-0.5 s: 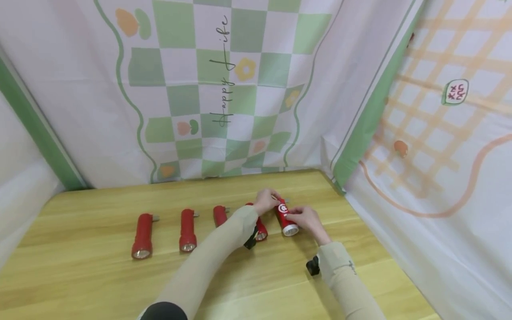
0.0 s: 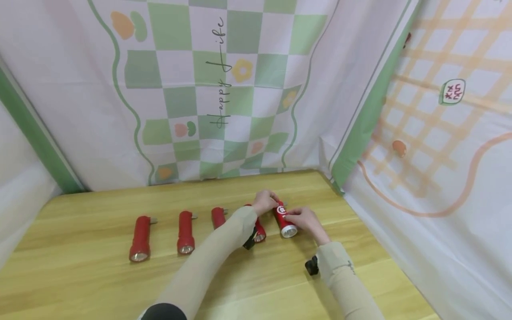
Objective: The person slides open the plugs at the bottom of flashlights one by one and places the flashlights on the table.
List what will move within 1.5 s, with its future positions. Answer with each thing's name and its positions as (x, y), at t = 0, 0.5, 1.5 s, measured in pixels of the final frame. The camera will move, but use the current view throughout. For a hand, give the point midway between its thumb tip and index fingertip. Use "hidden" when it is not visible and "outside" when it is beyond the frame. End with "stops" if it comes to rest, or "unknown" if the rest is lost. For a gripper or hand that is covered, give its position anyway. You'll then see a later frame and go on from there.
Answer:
left hand: (290, 205) (291, 205) (277, 196)

